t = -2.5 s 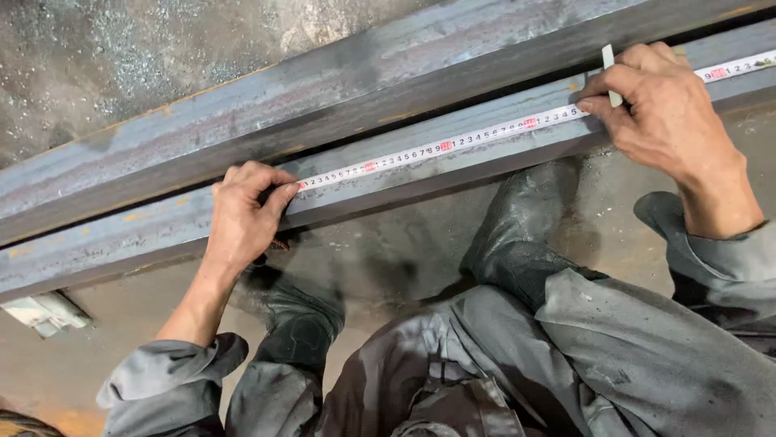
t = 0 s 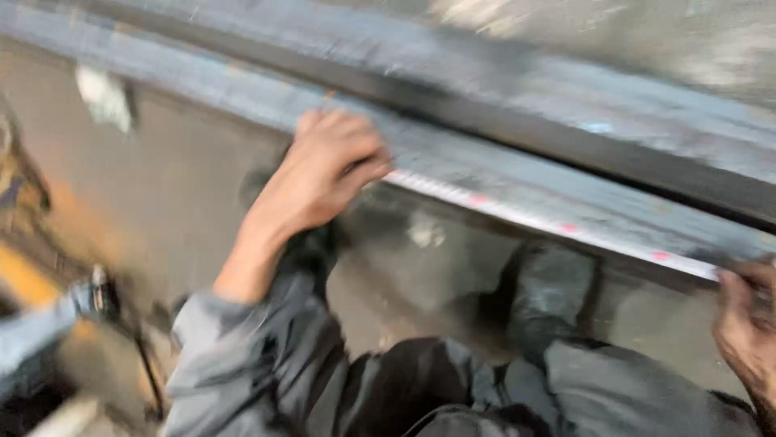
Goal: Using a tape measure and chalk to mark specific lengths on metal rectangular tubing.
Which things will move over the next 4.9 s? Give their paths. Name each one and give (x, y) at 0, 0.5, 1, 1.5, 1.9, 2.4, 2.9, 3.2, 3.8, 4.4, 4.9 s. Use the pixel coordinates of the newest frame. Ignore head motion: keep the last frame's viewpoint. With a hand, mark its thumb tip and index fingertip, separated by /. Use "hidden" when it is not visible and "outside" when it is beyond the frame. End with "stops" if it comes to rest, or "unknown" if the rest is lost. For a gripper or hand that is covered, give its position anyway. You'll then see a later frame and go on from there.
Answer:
white tape measure with red markings: (558, 226) outside outside outside outside outside outside outside outside outside outside
white chalk stick: hidden hidden outside outside (758, 386) outside outside outside outside outside outside
left hand: (394, 178)/(391, 170) (617, 113)/(611, 107) (667, 131)/(663, 127) (663, 139)/(661, 134) (670, 138)/(667, 131) (681, 136)/(679, 131) (683, 141)/(687, 129) stops

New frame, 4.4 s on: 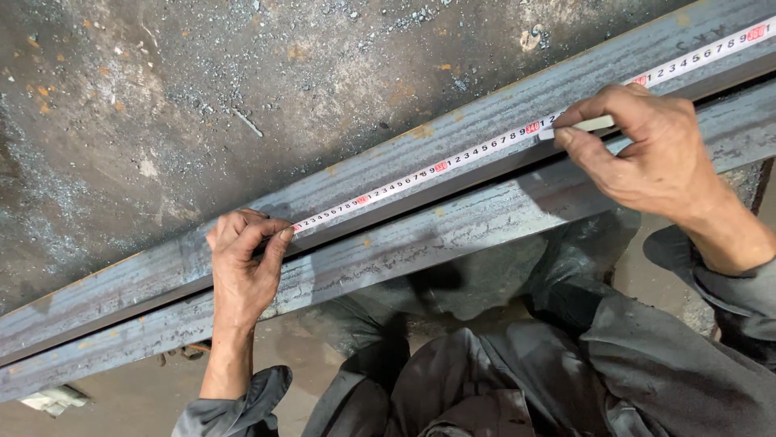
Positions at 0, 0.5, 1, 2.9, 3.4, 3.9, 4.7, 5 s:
white tape measure with red markings: (487, 147) (488, 145) (518, 84) (748, 65) (742, 67) outside outside outside
white chalk stick: (582, 126) (596, 130) hidden hidden hidden outside outside outside
left hand: (292, 235)/(287, 227) (291, 235)/(286, 228) (319, 214)/(315, 208) (545, 140)/(537, 134) (543, 139)/(538, 133) (541, 137)/(533, 134) stops
right hand: (565, 138)/(571, 127) (577, 142)/(586, 132) (700, 127)/(745, 133) unknown

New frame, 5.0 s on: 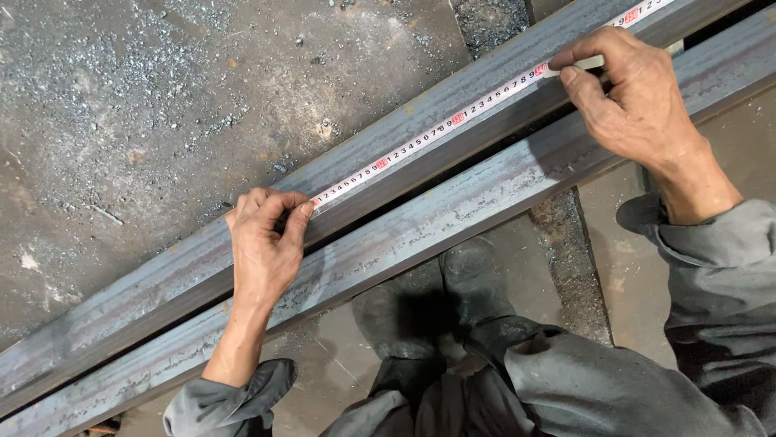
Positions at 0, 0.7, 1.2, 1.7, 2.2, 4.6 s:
white tape measure with red markings: (485, 103) (484, 104) (486, 103) (491, 102) (610, 45) outside
white chalk stick: (590, 62) (590, 61) (594, 59) (628, 76) (580, 385) hidden
left hand: (312, 207)/(306, 204) (313, 208)/(307, 203) (314, 207)/(308, 202) (315, 208)/(310, 203) (486, 100)/(479, 96) (542, 73)/(532, 71)
right hand: (570, 71)/(567, 67) (571, 70)/(566, 62) (570, 69)/(570, 67) (618, 85)/(606, 86) (572, 387)/(561, 375) unknown

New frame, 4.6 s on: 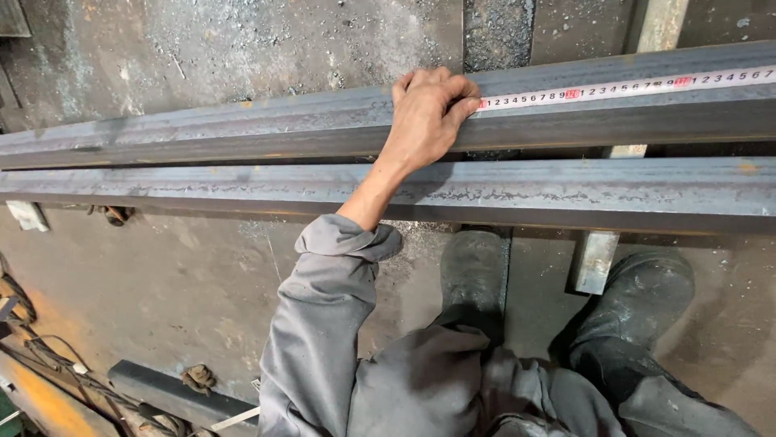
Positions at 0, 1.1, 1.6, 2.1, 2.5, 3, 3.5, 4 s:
white tape measure with red markings: (626, 87) (698, 88) (725, 87) (724, 91) (729, 90) (729, 91) (733, 91) (736, 90)

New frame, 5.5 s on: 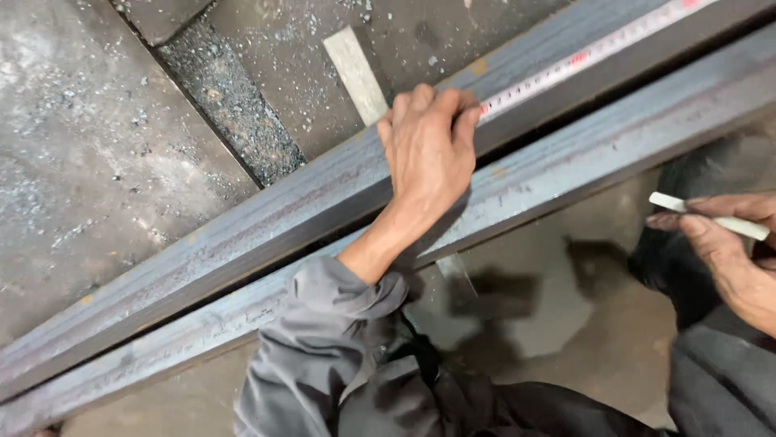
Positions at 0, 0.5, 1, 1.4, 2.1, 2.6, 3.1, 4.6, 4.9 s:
white tape measure with red markings: (594, 52) (630, 24) (615, 31) (626, 24) (559, 54) outside outside outside outside
white chalk stick: (713, 216) (713, 78) outside outside outside outside outside outside outside
left hand: (478, 113)/(474, 107) (484, 104)/(479, 99) (490, 101)/(485, 95) (491, 105)/(482, 100) (483, 115)/(476, 108) (486, 109)/(477, 103) (479, 106)/(473, 102) (483, 108)/(475, 104) (626, 13)/(616, 9)

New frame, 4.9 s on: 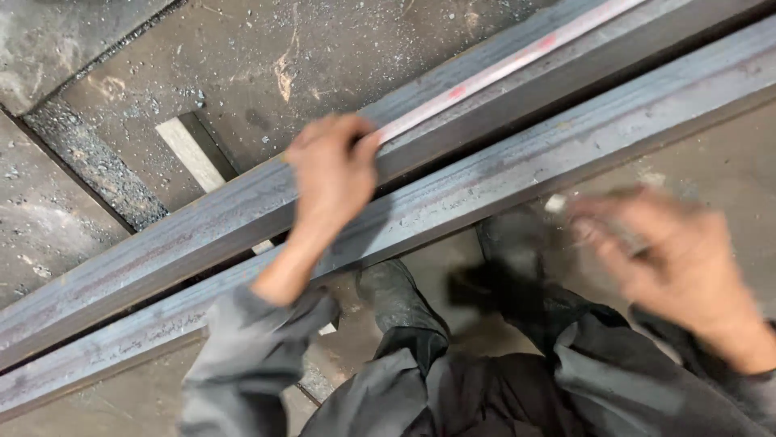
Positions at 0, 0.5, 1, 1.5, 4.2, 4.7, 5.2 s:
white tape measure with red markings: (503, 68) (572, 27) outside outside (612, 24) outside outside
white chalk stick: (588, 218) (682, 190) hidden hidden hidden outside outside
left hand: (374, 138)/(369, 133) (476, 83)/(470, 78) (454, 77)/(446, 74) (466, 97)/(458, 94) (483, 90)/(477, 85) (494, 88)/(487, 83) (496, 85)/(490, 75)
right hand: (582, 233)/(575, 210) (670, 203)/(664, 162) (661, 78)/outside outside unknown

